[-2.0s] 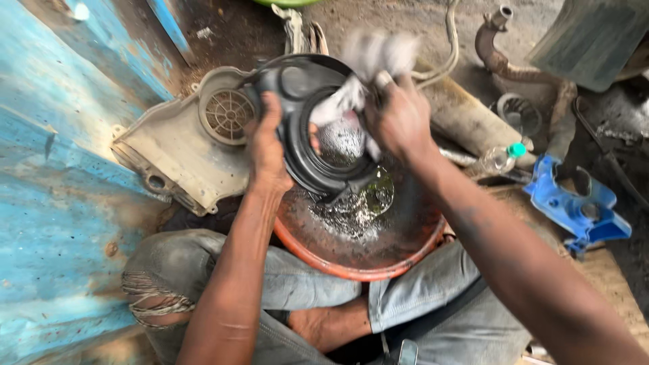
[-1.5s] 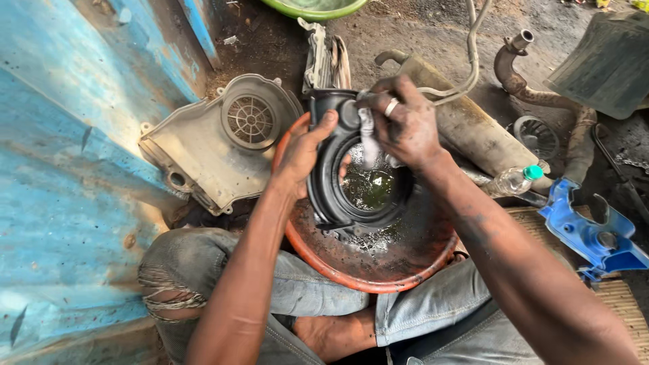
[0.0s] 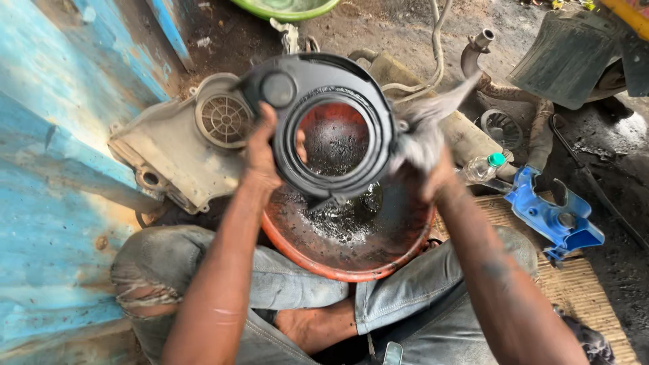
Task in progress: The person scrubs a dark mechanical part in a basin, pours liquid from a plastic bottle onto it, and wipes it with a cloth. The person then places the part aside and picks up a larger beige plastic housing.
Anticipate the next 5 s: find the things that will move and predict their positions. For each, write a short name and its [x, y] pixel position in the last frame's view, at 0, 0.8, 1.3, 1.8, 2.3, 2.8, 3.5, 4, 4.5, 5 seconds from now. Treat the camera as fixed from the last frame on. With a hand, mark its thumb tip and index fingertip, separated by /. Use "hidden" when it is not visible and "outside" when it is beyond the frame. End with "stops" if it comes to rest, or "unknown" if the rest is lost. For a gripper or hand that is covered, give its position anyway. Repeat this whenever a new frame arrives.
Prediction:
black plastic cover with round opening: [322, 127] [317, 117] [331, 101] [329, 113] [311, 105] [318, 98] [317, 112] [324, 146] [326, 146] [349, 125]
grey-white cloth rag: [426, 132] [387, 118] [314, 125] [296, 145] [325, 149] [289, 164] [300, 175] [324, 86] [341, 155] [386, 123]
left hand: [271, 106]/[297, 121] [279, 124]/[295, 113] [265, 113]/[288, 119] [270, 120]/[295, 119] [261, 112]/[288, 121] [258, 112]/[288, 119] [267, 117]/[288, 119] [267, 117]/[303, 141] [307, 122]/[323, 137] [315, 100]/[335, 106]
right hand: [426, 112]/[415, 112] [397, 112]/[387, 96] [306, 141]/[305, 131] [317, 164]/[311, 150] [354, 188]/[332, 170] [338, 195]/[305, 164] [343, 191]/[332, 170] [348, 130]/[343, 102] [361, 123]/[368, 109] [359, 145]/[357, 143]

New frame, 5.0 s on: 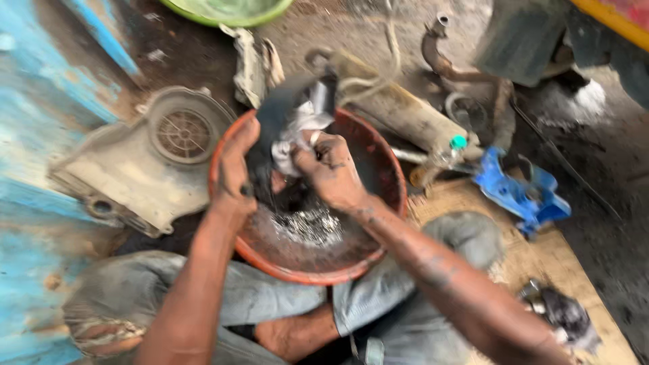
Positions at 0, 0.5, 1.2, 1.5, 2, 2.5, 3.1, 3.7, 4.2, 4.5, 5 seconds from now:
black plastic cover with round opening: [289, 137] [522, 94] [504, 187] [483, 187] [485, 209] stops
grey-white cloth rag: [299, 137] [565, 178] [560, 270] [528, 288] stops
beige plastic housing with round grille: [142, 162] [142, 162] [142, 162] [142, 162] [142, 162] [142, 162] [145, 177] [146, 164] [166, 140] [189, 94] [277, 127]
blue metal bracket: [519, 193] [519, 193] [519, 193] [512, 225] [497, 222] stops
left hand: [249, 116]/[273, 120] [529, 147]/[472, 143] [490, 216]/[500, 187] [483, 195]/[481, 186] [302, 152]/[298, 147] [202, 151]/[188, 147] [119, 198]/[100, 190] [115, 213]/[73, 169] [125, 163]/[93, 131] [151, 83]/[158, 48] [212, 97]/[210, 70]
right hand: [303, 155]/[302, 153] [553, 138]/[537, 134] [506, 240]/[502, 249] [483, 241]/[483, 247] [482, 189]/[481, 177] [348, 175]/[352, 171] [337, 205]/[333, 197] [337, 210]/[335, 204] [333, 207]/[332, 200] [337, 210]/[335, 204] [347, 209]/[341, 205]

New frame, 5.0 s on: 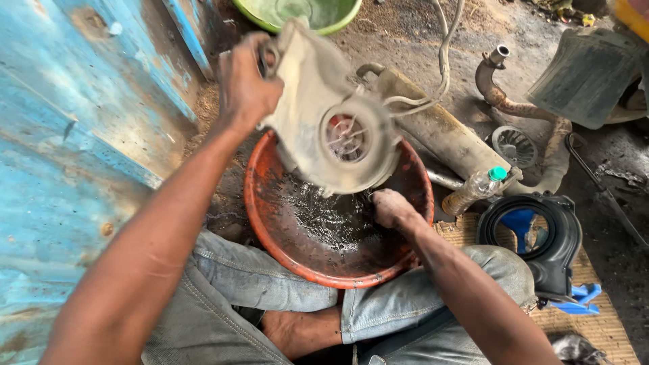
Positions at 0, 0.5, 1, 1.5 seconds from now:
beige plastic housing with round grille: [327, 114] [326, 164] [335, 168] [324, 164]
small dark scrubber: [370, 206] [375, 195] [377, 195] [375, 190]
left hand: [269, 71]/[272, 46] [282, 106]/[298, 97] [301, 103]/[298, 90] [287, 124]/[289, 122]
right hand: [381, 206]/[375, 201] [381, 204]/[379, 195] [374, 200]/[373, 194] [384, 194]/[376, 187]

